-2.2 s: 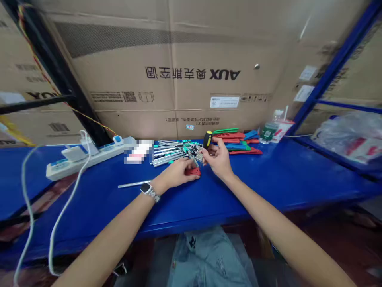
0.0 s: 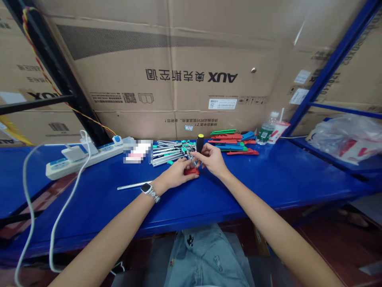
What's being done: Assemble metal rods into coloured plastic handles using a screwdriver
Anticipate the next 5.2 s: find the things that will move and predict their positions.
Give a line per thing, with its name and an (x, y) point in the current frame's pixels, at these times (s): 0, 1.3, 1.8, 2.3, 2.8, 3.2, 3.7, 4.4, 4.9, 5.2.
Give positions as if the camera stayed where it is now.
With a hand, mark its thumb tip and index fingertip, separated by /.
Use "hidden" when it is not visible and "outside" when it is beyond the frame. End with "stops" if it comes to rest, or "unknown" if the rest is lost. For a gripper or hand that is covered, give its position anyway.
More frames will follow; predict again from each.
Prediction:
black and yellow screwdriver: (199, 146) (201, 141) (198, 143) (200, 144) (198, 143) (198, 144) (200, 142) (215, 159) (219, 156) (219, 156)
red plastic lighter handle: (190, 171) (185, 173) (185, 173) (185, 173) (185, 173) (185, 173) (185, 173) (190, 171) (193, 169) (199, 166)
silver metal rod: (132, 186) (131, 187) (131, 187) (131, 187) (131, 187) (131, 187) (131, 187) (135, 186) (141, 169) (153, 158)
small green plastic collar: hidden hidden hidden hidden hidden hidden hidden hidden (160, 170) (163, 161)
left hand: (199, 175)/(196, 170) (204, 142)/(201, 135) (202, 141)/(203, 134) (200, 143)/(202, 136) (198, 140)/(199, 137) (202, 143)/(197, 136) (200, 142)/(194, 140) (197, 176)/(194, 173) (197, 174)/(198, 169) (199, 170)/(204, 167)
right hand: (191, 153)/(200, 154) (193, 152)/(195, 155) (192, 154)/(195, 158) (193, 155)/(195, 158) (192, 154)/(192, 155) (191, 153)/(195, 155) (193, 152)/(194, 155) (210, 158)/(216, 164) (212, 161)/(219, 165) (199, 154)/(203, 161)

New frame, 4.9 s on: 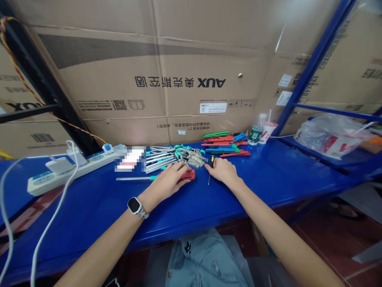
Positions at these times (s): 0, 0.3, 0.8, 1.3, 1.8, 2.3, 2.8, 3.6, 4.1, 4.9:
red plastic lighter handle: (186, 175) (192, 171) (195, 149) (192, 177) (195, 182) (192, 183) (195, 185) (194, 187) (194, 182) (192, 188)
silver metal rod: (133, 179) (145, 166) (162, 135) (160, 140) (167, 137) (167, 138) (167, 141) (168, 140) (170, 137) (169, 154)
small green plastic collar: (153, 178) (156, 168) (174, 141) (173, 156) (177, 158) (178, 161) (178, 160) (174, 159) (179, 154) (158, 139)
left hand: (191, 179)/(192, 174) (192, 175)/(198, 172) (177, 143)/(170, 150) (175, 140)/(181, 149) (181, 145)/(187, 151) (182, 145)/(189, 152) (181, 145)/(187, 153) (179, 145)/(182, 152) (183, 147)/(184, 153) (163, 134)/(157, 142)
right hand: (206, 164)/(213, 168) (192, 158)/(196, 165) (206, 149)/(199, 148) (184, 158)/(180, 175) (174, 156)/(177, 164) (174, 157)/(177, 166) (172, 154)/(177, 166) (174, 154)/(176, 164) (179, 149)/(181, 163) (170, 159)/(175, 170)

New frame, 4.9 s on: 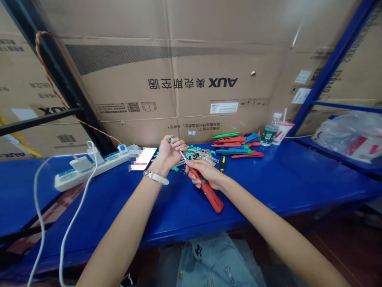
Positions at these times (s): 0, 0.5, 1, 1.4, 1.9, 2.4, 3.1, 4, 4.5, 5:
red plastic lighter handle: (207, 190) (211, 189) (213, 189) (211, 191) (213, 189) (211, 184) (199, 171) (193, 159) (193, 158) (199, 160)
silver metal rod: (182, 154) (183, 150) (185, 152) (183, 153) (184, 147) (189, 144) (175, 134) (167, 140) (167, 137) (170, 139)
small green plastic collar: (171, 140) (174, 139) (175, 138) (171, 140) (161, 134) (157, 152) (151, 176) (151, 176) hidden hidden
left hand: (175, 134)/(170, 143) (175, 136)/(171, 139) (176, 133)/(172, 142) (173, 135)/(169, 144) (160, 129)/(164, 135) (176, 163)/(179, 154) (197, 161)/(190, 155) (193, 154)/(190, 155) stops
right hand: (183, 159)/(188, 171) (186, 158)/(190, 169) (187, 158)/(193, 168) (186, 161)/(191, 170) (190, 159)/(194, 168) (190, 156)/(194, 163) (181, 155)/(179, 151) (185, 152)/(188, 160) (188, 150)/(186, 152) (190, 142)/(190, 150)

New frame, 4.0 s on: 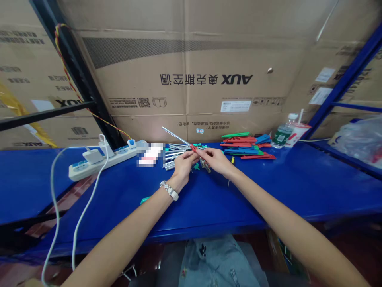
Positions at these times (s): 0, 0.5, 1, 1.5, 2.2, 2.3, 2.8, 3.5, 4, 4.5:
red plastic lighter handle: (202, 157) (202, 156) (208, 158) (204, 151) (204, 146) (203, 146) (207, 144) (223, 151) (238, 135) (237, 140)
silver metal rod: (176, 136) (177, 134) (179, 136) (176, 146) hidden hidden hidden hidden hidden hidden
left hand: (203, 152)/(199, 153) (201, 150)/(197, 152) (202, 150)/(199, 151) (195, 144)/(190, 150) (192, 148)/(192, 141) (192, 147)/(193, 141) (190, 150)/(194, 150) (209, 150)/(212, 134) (225, 131)/(228, 131) (229, 136)/(230, 128)
right hand: (195, 150)/(196, 158) (197, 147)/(194, 150) (199, 140)/(198, 147) (198, 156)/(202, 149) (208, 151)/(201, 145) (207, 151)/(200, 145) (205, 145)/(205, 142) (217, 153)/(213, 151) (243, 136)/(243, 125) (237, 133)/(234, 124)

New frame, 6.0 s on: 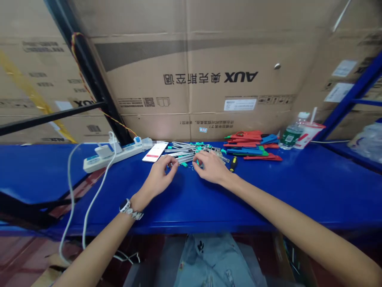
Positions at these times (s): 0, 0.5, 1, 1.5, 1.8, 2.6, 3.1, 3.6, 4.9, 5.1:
red plastic handle half-shell: hidden hidden hidden hidden hidden hidden hidden hidden (235, 132) (222, 146)
left hand: (179, 164)/(178, 167) (187, 155)/(189, 161) (160, 165)/(162, 163) (177, 159)/(176, 159) (188, 150)/(187, 156) (178, 160)/(178, 159) (177, 157)/(179, 158) (218, 153)/(220, 154) (228, 131)/(230, 132) (212, 140)/(214, 142)
right hand: (194, 164)/(194, 166) (191, 162)/(195, 167) (175, 166)/(174, 166) (179, 163)/(177, 160) (188, 157)/(188, 153) (190, 157)/(188, 157) (201, 159)/(201, 161) (230, 156)/(226, 154) (244, 134)/(240, 132) (231, 146)/(225, 144)

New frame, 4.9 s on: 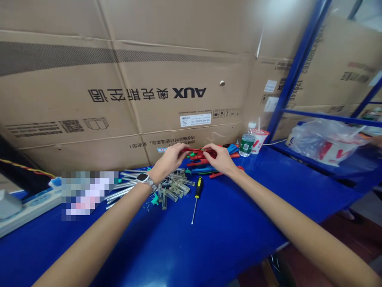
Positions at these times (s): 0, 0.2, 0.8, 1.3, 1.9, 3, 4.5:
red plastic handle half-shell: (196, 151) (181, 173) (145, 236) stops
left hand: (188, 152)/(190, 152) (168, 168)/(172, 169) (144, 211)/(146, 207) (139, 185)/(142, 184) (136, 184)/(143, 179) (143, 207)/(150, 192) (144, 206)/(151, 203)
right hand: (205, 153)/(201, 150) (193, 169)/(186, 168) (167, 196)/(168, 195) (164, 188)/(169, 190) (163, 190)/(165, 184) (166, 208)/(160, 199) (148, 209)/(154, 210)

